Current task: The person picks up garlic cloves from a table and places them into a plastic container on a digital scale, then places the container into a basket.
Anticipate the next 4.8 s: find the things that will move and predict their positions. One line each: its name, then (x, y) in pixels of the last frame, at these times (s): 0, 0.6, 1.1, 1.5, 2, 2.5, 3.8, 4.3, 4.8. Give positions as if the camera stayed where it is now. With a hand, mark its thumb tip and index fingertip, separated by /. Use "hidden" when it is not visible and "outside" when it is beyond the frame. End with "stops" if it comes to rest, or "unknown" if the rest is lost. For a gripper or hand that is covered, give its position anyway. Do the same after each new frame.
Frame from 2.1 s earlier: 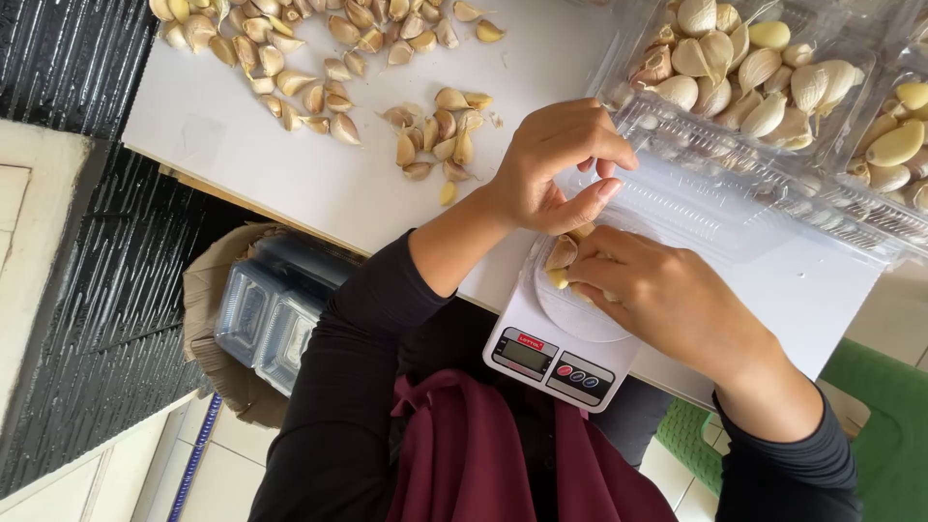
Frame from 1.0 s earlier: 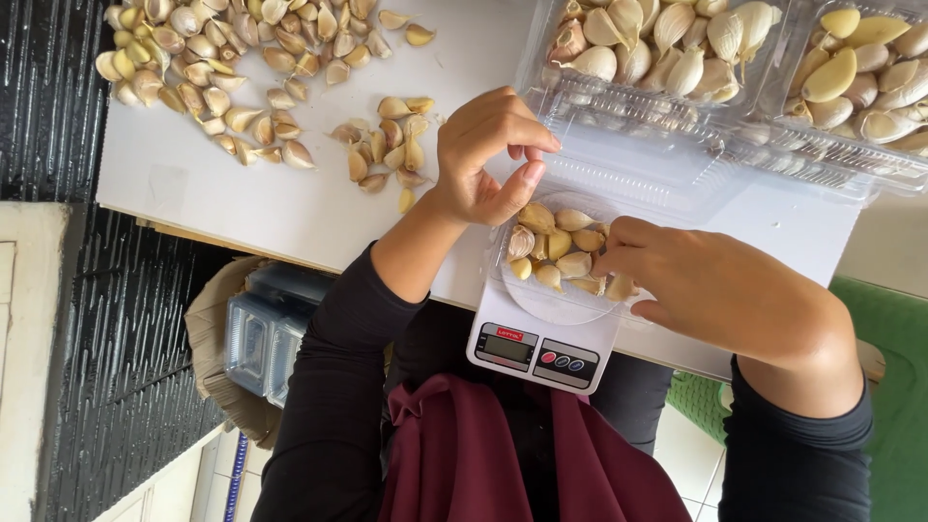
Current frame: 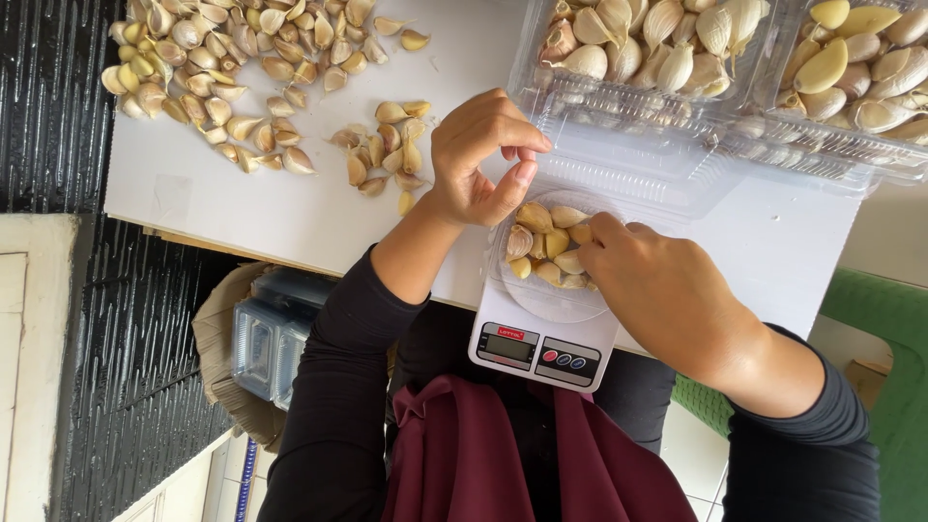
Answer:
pale garlic clove: hidden hidden (613, 234) (620, 231) (630, 234) (625, 257) hidden hidden hidden
right hand: (637, 257)/(611, 265) (604, 242)/(595, 237) (606, 241)/(584, 230) (599, 242)/(583, 215) (611, 242)/(610, 233) (630, 239)/(623, 243) (569, 238)/(558, 224) (598, 297)/(601, 258) (605, 277)/(574, 268)

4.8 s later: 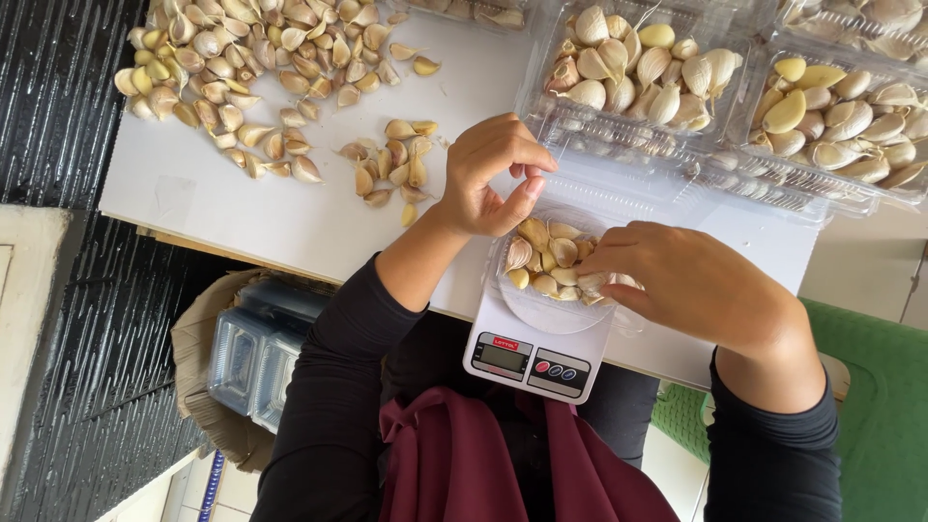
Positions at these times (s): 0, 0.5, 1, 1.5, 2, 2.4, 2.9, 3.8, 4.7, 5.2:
small cluster of garlic cloves: (392, 164) (392, 164) (392, 164) (392, 164) (392, 164) (392, 164) (392, 164) (392, 164) (359, 177) (367, 185)
left hand: (537, 173)/(549, 176) (541, 175)/(551, 176) (538, 176)/(549, 177) (538, 174)/(548, 177) (538, 174)/(549, 176) (535, 173)/(546, 176) (536, 173)/(547, 177) (353, 162)/(351, 139) (354, 199)/(329, 152) (347, 197)/(321, 173)
right hand: (602, 289)/(572, 281) (608, 285)/(587, 279) (627, 274)/(618, 247) (619, 269)/(597, 248) (586, 289)/(583, 284) (572, 278)/(552, 259) (596, 301)/(586, 291) (484, 271)/(457, 227) (379, 217)/(349, 147) (379, 195)/(360, 166)

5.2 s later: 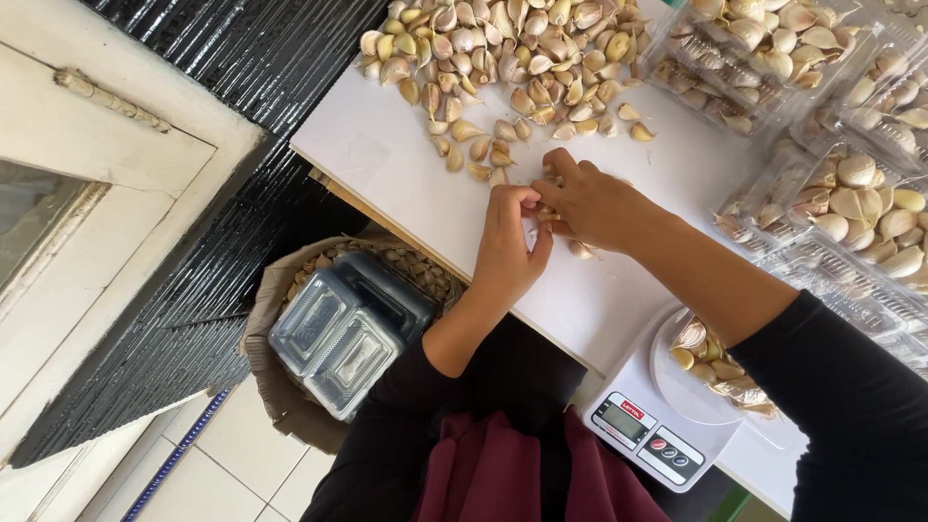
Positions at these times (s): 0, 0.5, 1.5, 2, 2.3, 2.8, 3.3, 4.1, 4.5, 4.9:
handful of garlic cloves: hidden hidden (553, 145) (549, 157) (565, 154) (739, 265) (900, 367) (870, 360) (858, 357) (835, 342)
small cluster of garlic cloves: (554, 219) (583, 208) stops
left hand: (542, 225)/(537, 198) (514, 226)/(497, 192) (521, 223)/(509, 199) (520, 224)/(511, 198) (522, 224)/(514, 200) (642, 278)/(654, 271) (849, 371)/(851, 354) (801, 358)/(805, 360) (783, 369)/(792, 372) (802, 339)/(812, 340)
right hand: (551, 229)/(544, 197) (533, 157)/(532, 104) (528, 168)/(536, 148) (544, 177)/(539, 168) (557, 168)/(556, 163) (707, 268)/(704, 260) (859, 387)/(827, 377) (844, 377)/(804, 363) (829, 374)/(802, 366) (790, 358)/(785, 351)

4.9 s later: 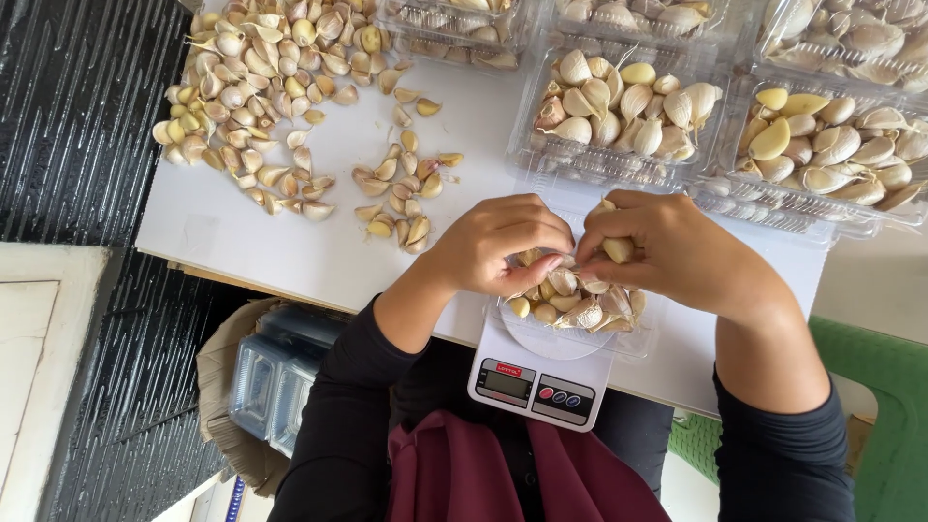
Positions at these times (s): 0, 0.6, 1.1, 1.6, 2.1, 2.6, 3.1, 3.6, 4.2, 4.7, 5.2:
handful of garlic cloves: (615, 241) (598, 251) (623, 247) (629, 241) (604, 243) (581, 245) (567, 247) (564, 242) (562, 239) (570, 230) (552, 246)
left hand: (564, 253)/(566, 251) (542, 249)/(559, 247) (545, 248)/(552, 250) (545, 253)/(576, 259) (530, 234)/(556, 239) (513, 228)/(535, 237) (517, 228)/(534, 236) (513, 232)/(540, 239) (510, 230)/(535, 237) stops
right hand: (580, 273)/(578, 267) (565, 270)/(567, 262) (599, 269)/(574, 264) (616, 264)/(594, 267) (582, 274)/(567, 262) (557, 272)/(544, 258) (541, 274)/(527, 256) (535, 261)/(535, 259) (537, 258)/(537, 255) (538, 244)/(550, 241) (513, 269)/(508, 268)

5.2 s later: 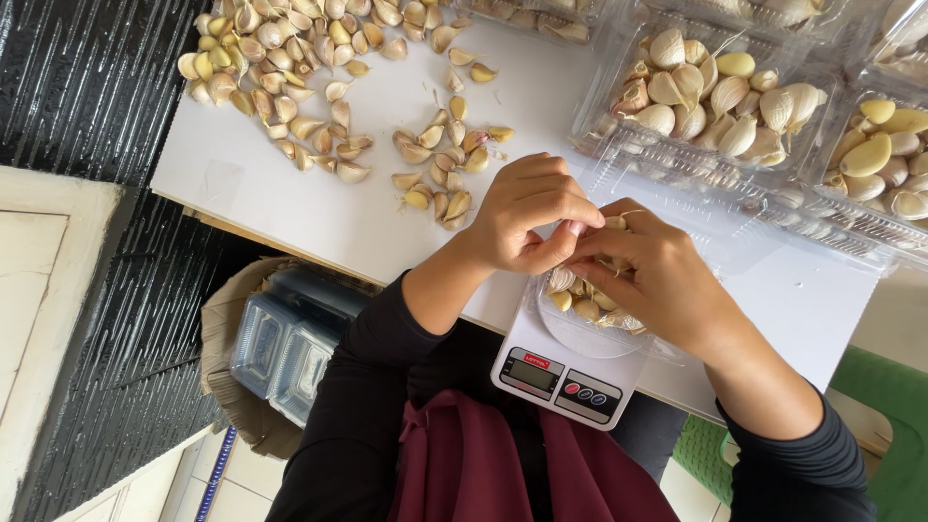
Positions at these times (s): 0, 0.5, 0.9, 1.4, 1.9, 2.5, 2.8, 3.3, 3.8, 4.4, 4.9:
handful of garlic cloves: (618, 241) (631, 247) (620, 261) (618, 265) (618, 260) (618, 254) (618, 250) (622, 254) (618, 247) (613, 271) (620, 272)
right hand: (570, 260)/(566, 259) (596, 265)/(582, 265) (599, 289)/(590, 287) (610, 299)/(606, 298) (599, 294)/(589, 306) (592, 305)/(565, 295) (589, 288)/(566, 276) (609, 301)/(580, 280) (595, 275)/(575, 271) (604, 285)/(585, 259) (609, 282)/(594, 266)

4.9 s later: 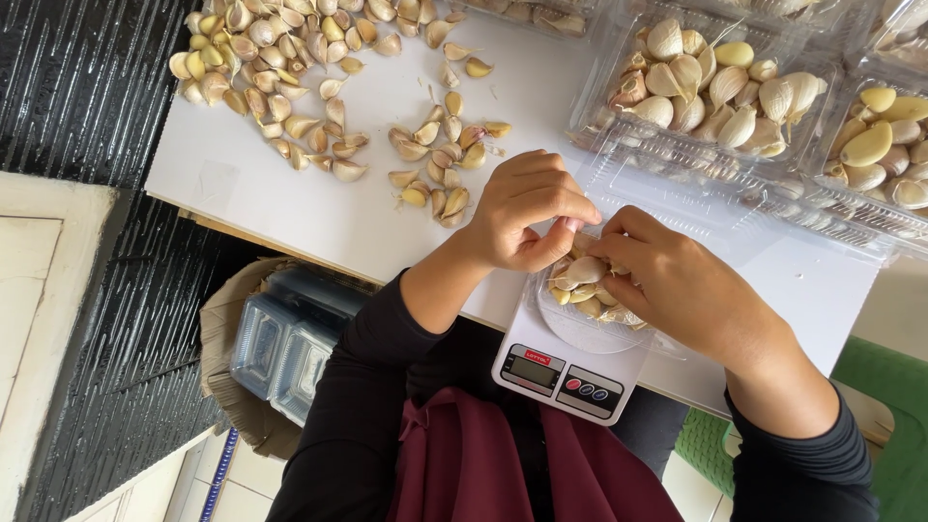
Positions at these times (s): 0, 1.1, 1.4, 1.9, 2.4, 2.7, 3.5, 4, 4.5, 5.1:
handful of garlic cloves: (616, 265) (619, 259) (619, 257) (643, 264) (668, 271) (695, 281) hidden hidden hidden hidden
left hand: (576, 208)/(590, 222) (573, 211)/(591, 222) (573, 209)/(590, 224) (575, 209)/(589, 222) (579, 212)/(593, 228) (601, 260)/(612, 263) (635, 318)/(652, 305) (648, 320)/(635, 305) (639, 303)/(639, 291) (606, 287)/(620, 276)
right hand: (605, 276)/(590, 260) (586, 262)/(593, 257) (611, 264)/(600, 252) (610, 275)/(592, 265) (644, 281)/(629, 268) (688, 290)/(669, 282) (665, 306)/(675, 301) (721, 274)/(715, 293) (700, 273)/(703, 265) (704, 276)/(702, 278)

